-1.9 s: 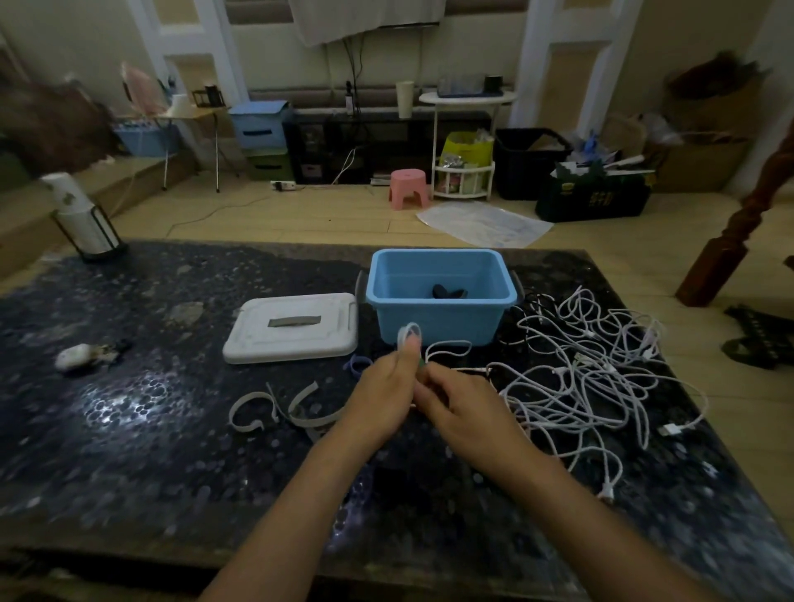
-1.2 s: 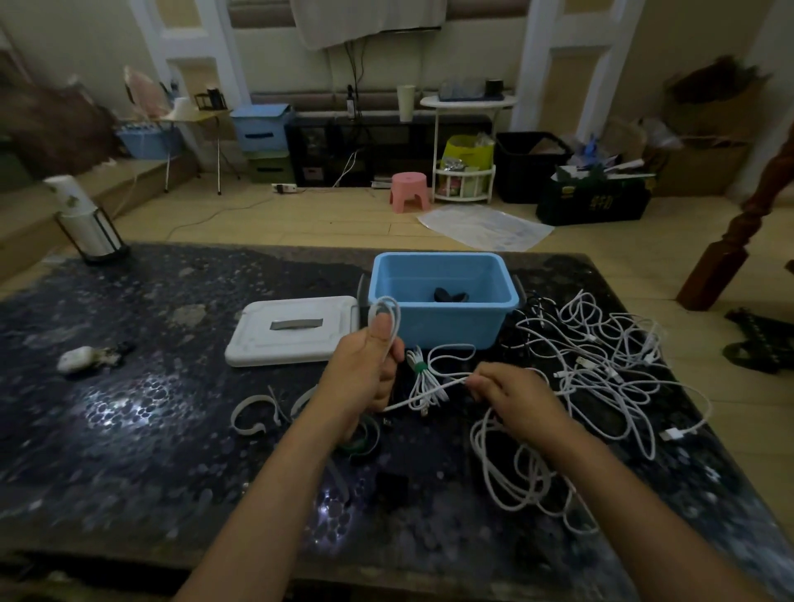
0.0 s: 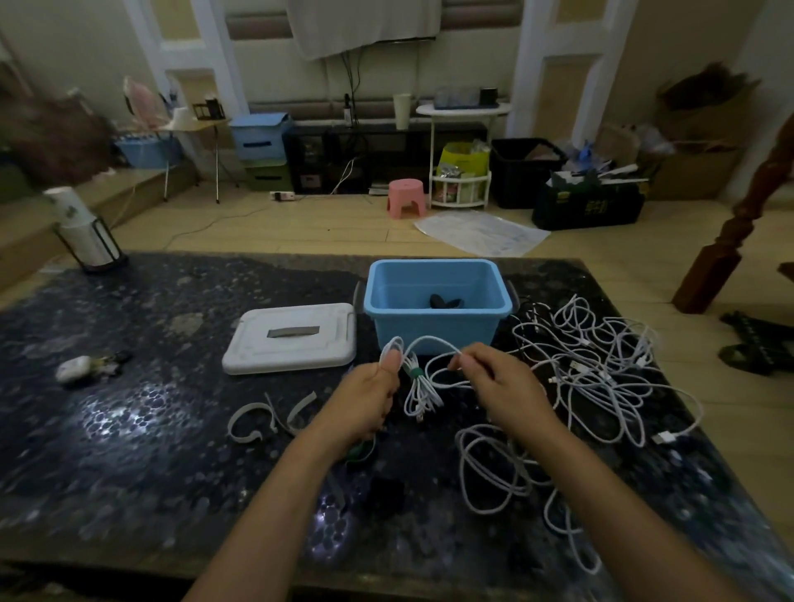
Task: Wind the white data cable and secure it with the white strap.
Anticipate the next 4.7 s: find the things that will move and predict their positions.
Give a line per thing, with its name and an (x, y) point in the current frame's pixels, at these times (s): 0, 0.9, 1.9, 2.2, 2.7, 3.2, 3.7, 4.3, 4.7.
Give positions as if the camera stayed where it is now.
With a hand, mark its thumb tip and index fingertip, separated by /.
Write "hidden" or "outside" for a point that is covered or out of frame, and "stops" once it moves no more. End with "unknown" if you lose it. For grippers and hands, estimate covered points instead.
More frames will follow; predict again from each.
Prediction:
white data cable: (407, 354) (375, 358) (401, 383) (434, 389) (395, 366) (377, 361) (374, 361) (370, 350) (382, 356)
left hand: (398, 345)/(388, 387) (352, 307)/(383, 346) (386, 324)/(411, 370) (426, 342)/(450, 389) (397, 335)/(393, 372) (380, 324)/(380, 364) (370, 325)/(376, 364) (374, 320)/(378, 355) (387, 329)/(391, 363)
right hand: (461, 357)/(452, 371) (411, 424)/(422, 426) (460, 360)/(454, 365) (451, 355)/(448, 359) (431, 386)/(443, 354) (446, 569)/(435, 488) (479, 435)/(479, 420) (571, 341)/(595, 329) (534, 340)/(528, 318)

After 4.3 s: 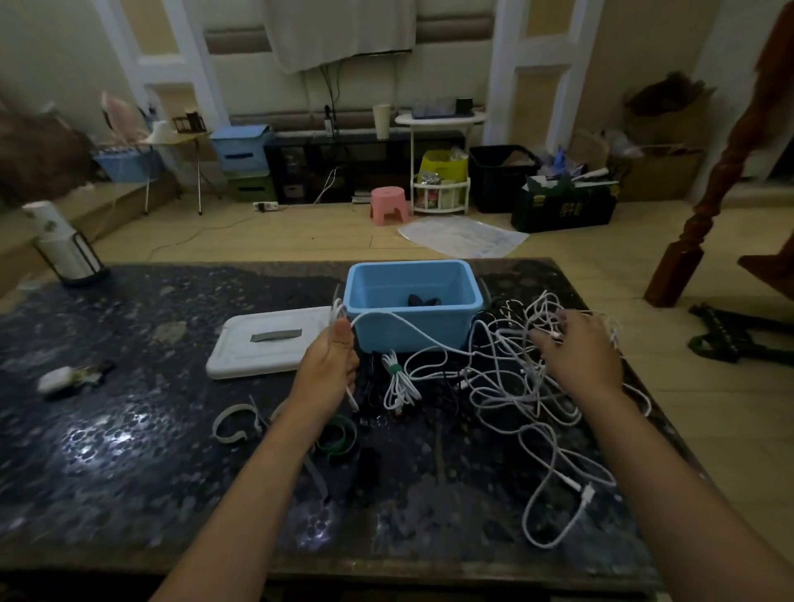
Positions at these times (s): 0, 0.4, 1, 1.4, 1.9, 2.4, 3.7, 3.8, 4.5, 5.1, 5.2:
white data cable: (346, 345) (356, 348) (372, 353) (362, 361) (344, 343) (345, 347) (355, 350) (364, 349) (332, 355) (352, 359) (360, 364)
left hand: (346, 315)/(352, 348) (359, 323)/(365, 356) (372, 329)/(383, 369) (363, 316)/(390, 361) (331, 300)/(360, 333) (338, 300)/(354, 339) (358, 325)/(361, 380) (363, 323)/(382, 376) (324, 301)/(345, 348) (353, 317)/(374, 364) (366, 328)/(380, 371)
right hand: (534, 331)/(556, 319) (499, 330)/(494, 311) (435, 312)/(424, 327) (363, 353)/(368, 366) (367, 377)/(371, 387) (411, 383)/(430, 401) (420, 350)/(425, 368) (389, 367)/(396, 380) (370, 396)/(373, 408) (431, 361)/(437, 375) (422, 356)/(427, 371)

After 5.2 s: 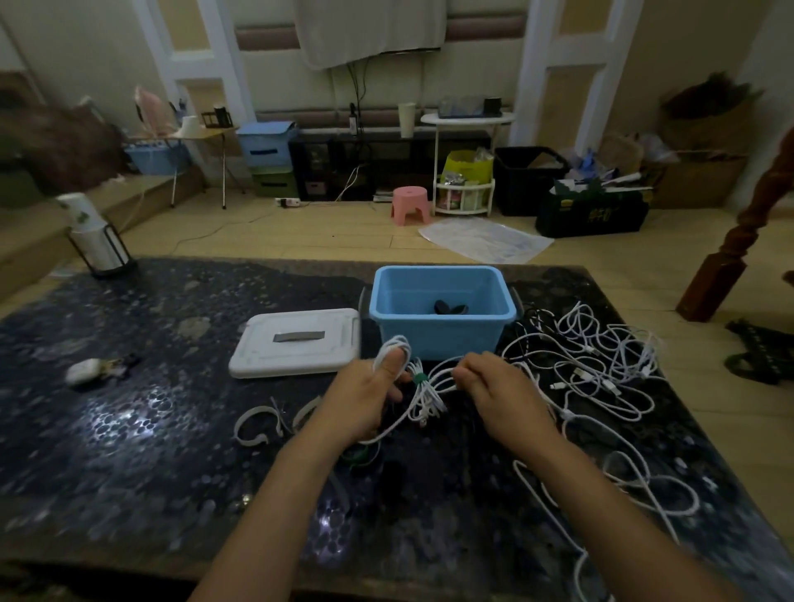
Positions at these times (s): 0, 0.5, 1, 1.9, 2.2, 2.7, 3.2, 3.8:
white data cable: (391, 376) (405, 374) (381, 360) (397, 357) (349, 367) (386, 370) (417, 370) (413, 374)
left hand: (400, 339)/(412, 384) (414, 356)/(401, 411) (391, 329)/(385, 388) (406, 336)/(415, 380) (342, 313)/(364, 351) (402, 326)/(409, 368) (436, 355)/(444, 370) (432, 380)/(442, 382)
right hand: (455, 370)/(460, 386) (449, 361)/(454, 375) (412, 371)/(411, 381) (400, 388)/(402, 404) (385, 425)/(393, 420) (421, 380)/(416, 362) (424, 381)/(423, 374) (426, 372)/(416, 371)

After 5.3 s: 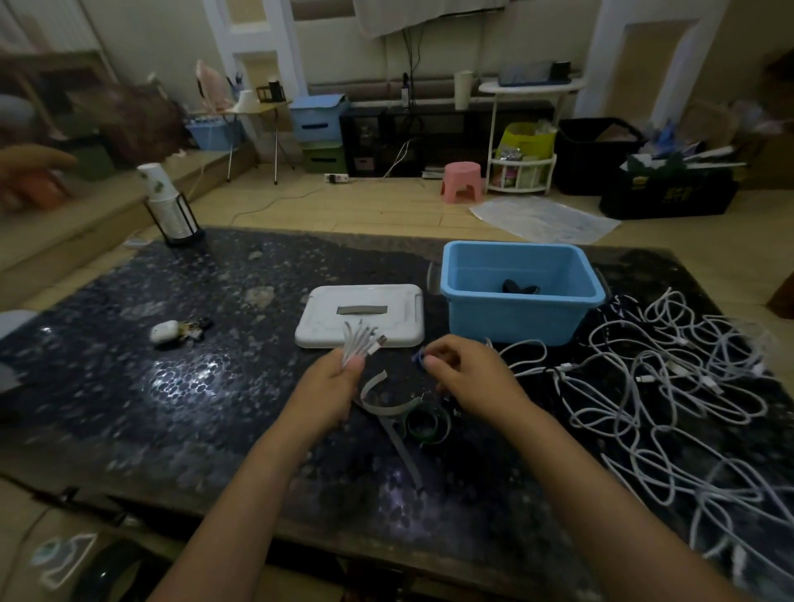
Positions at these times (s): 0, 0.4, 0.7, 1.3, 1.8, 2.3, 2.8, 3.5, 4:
white data cable: (356, 350) (325, 352) (322, 356) (325, 363) (347, 370) (353, 375) (347, 346) (379, 365) (365, 346)
white strap: (373, 402) (373, 402) (367, 399) (366, 376) (373, 377) (405, 359) (421, 353) (431, 346) (445, 328)
long grey strap: (402, 449) (402, 449) (402, 449) (371, 419) (353, 433) (340, 447) (365, 426) stops
green strap: (427, 423) (427, 423) (423, 426) (413, 431) (414, 433) (431, 411) (414, 406) (402, 413) (400, 408)
left hand: (359, 352)/(361, 376) (327, 353)/(329, 377) (323, 355)/(330, 373) (327, 361)/(340, 376) (351, 367)/(358, 385) (355, 381)/(349, 397) (353, 351)/(354, 369) (384, 372)/(373, 387) (369, 350)/(375, 359)
right hand: (425, 358)/(423, 353) (405, 387)/(404, 380) (381, 407)/(385, 396) (381, 382)/(378, 385) (385, 380)/(385, 387) (422, 345)/(432, 364) (440, 336)/(440, 362) (449, 339)/(437, 353) (461, 349)/(447, 360)

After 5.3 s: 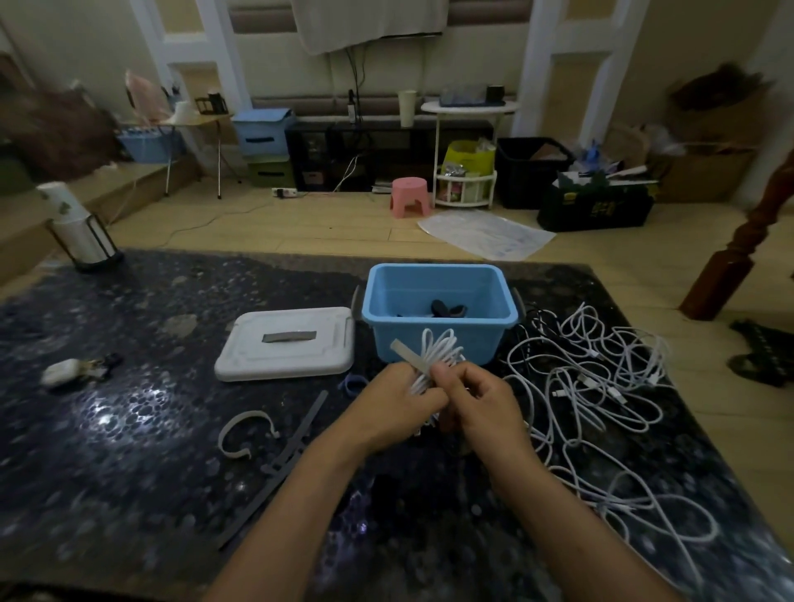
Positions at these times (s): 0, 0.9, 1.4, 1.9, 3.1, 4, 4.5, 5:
white data cable: (435, 362) (438, 373) (451, 417) (449, 416) (440, 429) (449, 407) (454, 409) (460, 400)
white strap: (413, 359) (413, 373) (446, 374) (443, 364) (444, 374) (429, 358) (443, 373) (444, 383)
left hand: (449, 380)/(455, 388) (421, 355)/(414, 377) (446, 384)/(450, 406) (447, 391)/(432, 403) (439, 409)/(448, 408) (432, 379)/(436, 395) (445, 393)/(436, 410) (439, 396)/(442, 404)
right hand: (437, 363)/(434, 393) (449, 405)/(430, 380) (441, 378)/(430, 395) (447, 385)/(431, 376) (438, 391)/(438, 349) (433, 417)/(438, 395) (435, 421)/(447, 406) (433, 413)/(455, 382)

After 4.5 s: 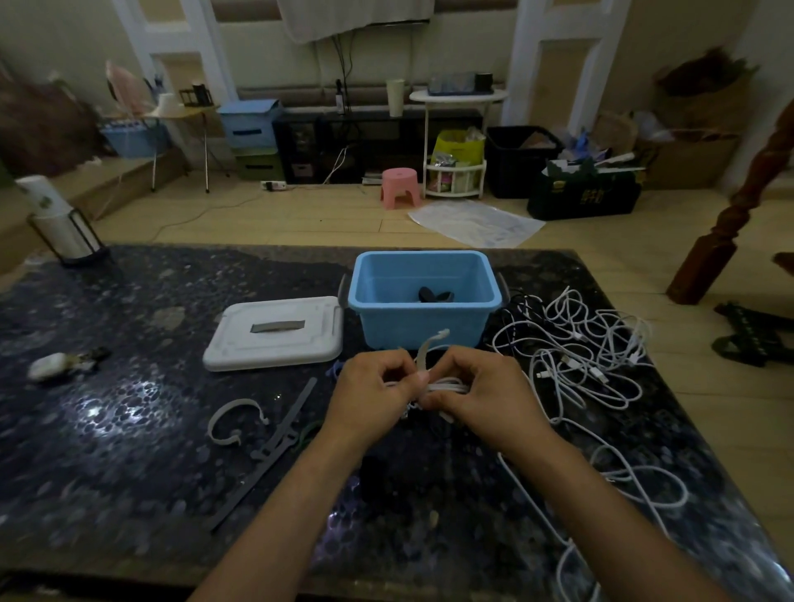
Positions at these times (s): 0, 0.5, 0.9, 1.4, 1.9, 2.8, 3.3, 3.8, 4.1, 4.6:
white data cable: (437, 389) (443, 379) (423, 393) (436, 388) (437, 384) (420, 390) (425, 379) (415, 384) (417, 376) (416, 383)
white strap: (426, 354) (427, 363) (418, 360) (427, 377) (427, 374) (416, 379) (424, 372) (404, 368) (412, 377) (421, 381)
left hand: (427, 373)/(419, 390) (422, 377)/(425, 384) (420, 370)/(415, 378) (425, 377)/(426, 382) (424, 381)/(424, 381) (413, 374)/(414, 367) (423, 376)/(420, 372) (404, 371)/(402, 369) (415, 379)/(413, 368) (420, 393)/(423, 376)
right hand: (419, 401)/(429, 385) (416, 392)/(437, 362) (416, 407)/(426, 377) (419, 405)/(428, 380) (414, 407)/(433, 370) (417, 401)/(422, 378) (412, 390)/(425, 384) (404, 389)/(419, 377) (417, 383)/(421, 375) (425, 380)/(421, 377)

